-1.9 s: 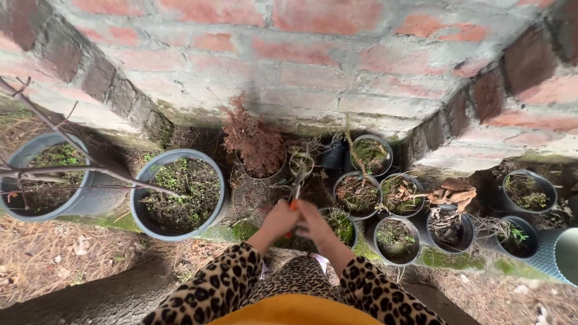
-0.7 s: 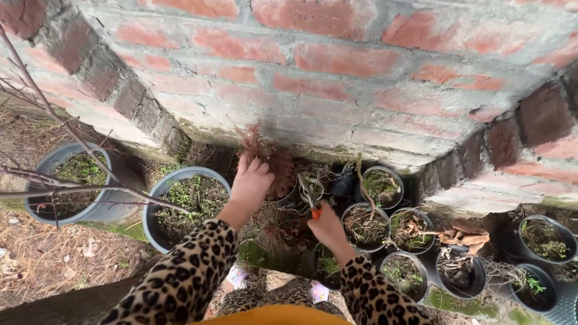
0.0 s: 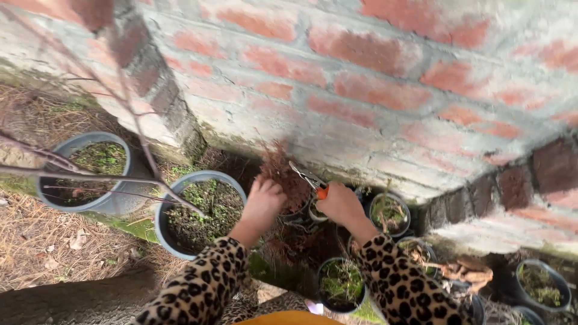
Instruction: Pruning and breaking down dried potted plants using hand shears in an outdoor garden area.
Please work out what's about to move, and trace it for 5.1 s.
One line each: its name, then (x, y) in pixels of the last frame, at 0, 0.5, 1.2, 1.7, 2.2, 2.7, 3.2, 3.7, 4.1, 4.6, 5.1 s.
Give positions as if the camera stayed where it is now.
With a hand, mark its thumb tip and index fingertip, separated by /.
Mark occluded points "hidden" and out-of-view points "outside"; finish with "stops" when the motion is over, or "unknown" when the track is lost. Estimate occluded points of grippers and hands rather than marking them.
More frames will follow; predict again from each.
orange-handled pruning shears: (317, 189) (300, 169) (321, 162) (310, 159) (314, 148) (295, 153) (288, 157) (314, 151) (290, 143) (284, 145) (328, 179)
left hand: (281, 201)/(282, 202) (280, 202)/(280, 204) (278, 206)/(280, 205) (279, 206)/(280, 206) (279, 206)/(280, 206) (280, 207)/(282, 208) (280, 205)/(280, 206) (279, 211)/(279, 210) (276, 213)/(278, 210) (275, 208)/(274, 208) (276, 203)/(274, 203)
right hand: (319, 204)/(327, 196) (308, 179)/(316, 176) (324, 176)/(337, 170) (311, 172)/(324, 163) (311, 161)/(328, 161) (303, 157)/(312, 150) (298, 158)/(304, 158) (314, 163)/(326, 157) (302, 146)/(309, 142) (294, 147)/(301, 145) (323, 193)/(330, 191)

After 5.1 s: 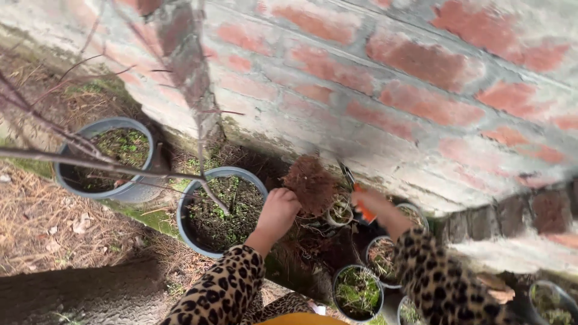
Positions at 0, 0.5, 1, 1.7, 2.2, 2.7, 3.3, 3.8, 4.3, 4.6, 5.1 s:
orange-handled pruning shears: (356, 190) (348, 217) (342, 203) (325, 244) (315, 239) (325, 251) (337, 264) (330, 259) (328, 236) (324, 229) (318, 216)
left hand: (301, 210)/(298, 209) (296, 211)/(296, 210) (296, 212)/(297, 210) (293, 198)/(294, 198) (293, 183)/(295, 184) (322, 215)/(323, 215) (320, 211)/(331, 211) (306, 193)/(312, 193) (296, 190)/(299, 191) (289, 188)/(294, 188) (288, 186)/(292, 186)
right hand: (350, 204)/(355, 201) (342, 233)/(353, 224) (341, 213)/(347, 218) (315, 258)/(318, 259) (310, 245)/(302, 244) (319, 256)/(313, 256) (330, 273)/(322, 271) (323, 267)/(317, 267) (322, 248)/(324, 252) (321, 237)/(317, 237) (316, 223)/(316, 227)

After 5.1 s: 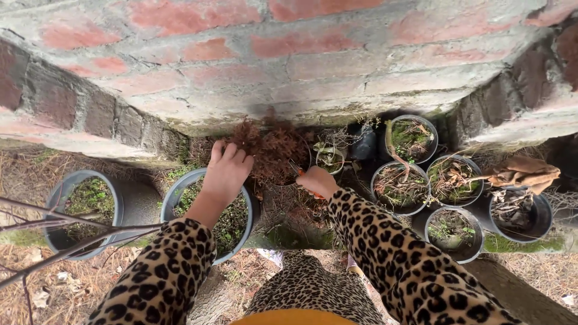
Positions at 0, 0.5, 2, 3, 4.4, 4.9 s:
orange-handled pruning shears: (302, 174) (306, 192) (317, 143) (319, 180) (314, 209) (316, 173)
right hand: (302, 183)/(304, 185) (295, 196)/(297, 204) (308, 150)/(315, 147) (319, 183)/(335, 170) (310, 214)/(306, 217) (323, 181)/(328, 180)

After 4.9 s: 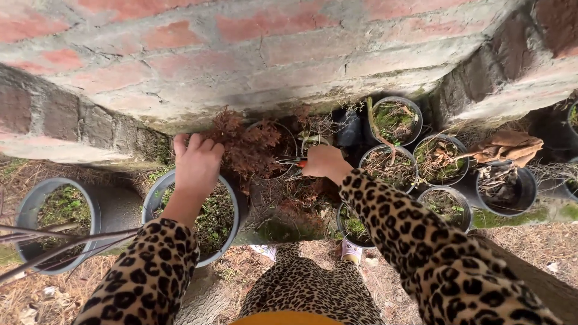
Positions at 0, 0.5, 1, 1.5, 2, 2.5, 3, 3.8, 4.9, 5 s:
orange-handled pruning shears: (301, 164) (296, 157) (286, 158) (285, 162) (332, 198) (307, 171) (287, 154) (312, 153) (319, 201) (320, 204)
left hand: (213, 155)/(214, 157) (213, 155)/(214, 157) (218, 156)/(218, 158) (219, 158)/(219, 159) (217, 152)/(219, 154) (217, 181)/(222, 180) (207, 172)/(213, 172) (214, 174)/(214, 175) (269, 214)/(265, 215) (271, 214)/(267, 218)
right hand: (308, 172)/(314, 170) (307, 165)/(308, 163) (291, 168)/(293, 168) (291, 171)/(297, 171) (341, 207)/(349, 207) (310, 180)/(320, 181) (292, 159)/(301, 156) (310, 164)/(314, 171) (315, 220)/(318, 208) (319, 224)/(320, 212)

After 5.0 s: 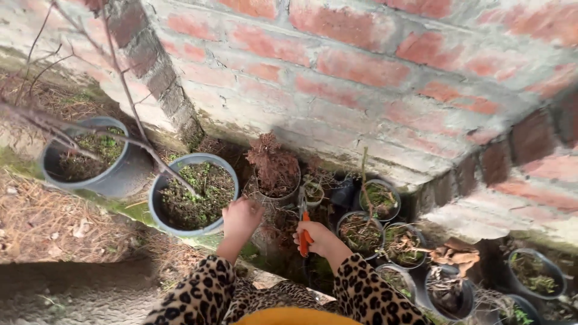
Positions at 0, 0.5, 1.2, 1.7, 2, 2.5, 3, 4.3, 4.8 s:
orange-handled pruning shears: (303, 220) (286, 206) (282, 186) (284, 195) (299, 204) (307, 175) (280, 201) (261, 205) (272, 196)
left hand: (263, 211)/(257, 214) (250, 220)/(247, 223) (236, 215)/(235, 220) (237, 212)/(236, 219) (244, 217)/(242, 223) (237, 218)/(233, 224) (243, 219)/(240, 223) (213, 215)/(216, 218) (214, 214)/(218, 217)
right hand: (297, 232)/(299, 230) (280, 218)/(285, 212) (278, 193)/(286, 189) (275, 194)/(278, 199) (291, 205)/(293, 209) (306, 193)/(307, 191) (281, 213)/(286, 213) (254, 206)/(260, 211) (264, 192)/(272, 198)

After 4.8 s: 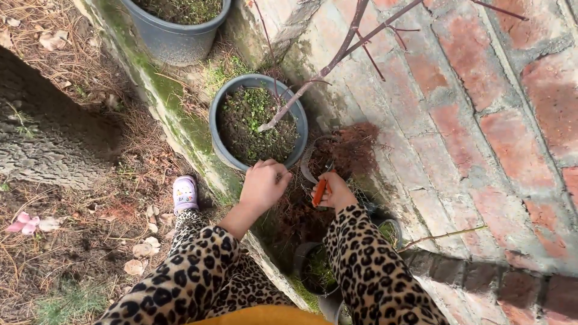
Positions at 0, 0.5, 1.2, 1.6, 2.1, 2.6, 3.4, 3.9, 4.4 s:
orange-handled pruning shears: (322, 184) (324, 189) (329, 182) (323, 193) (339, 191) (334, 186) (339, 188) (340, 187) (331, 174)
left hand: (289, 177)/(287, 180) (291, 179)/(289, 185) (296, 180)/(294, 185) (297, 183)/(294, 187) (300, 187)/(297, 190) (298, 189)/(295, 192) (295, 193)/(291, 197) (287, 197)/(281, 200) (290, 199)/(284, 202)
right hand: (320, 176)/(318, 184) (315, 190)/(316, 201) (323, 177)/(320, 186) (315, 198)/(314, 205) (332, 198)/(335, 198) (331, 197)/(332, 206) (336, 198)/(334, 204) (344, 192)/(346, 197) (327, 180)/(330, 185)

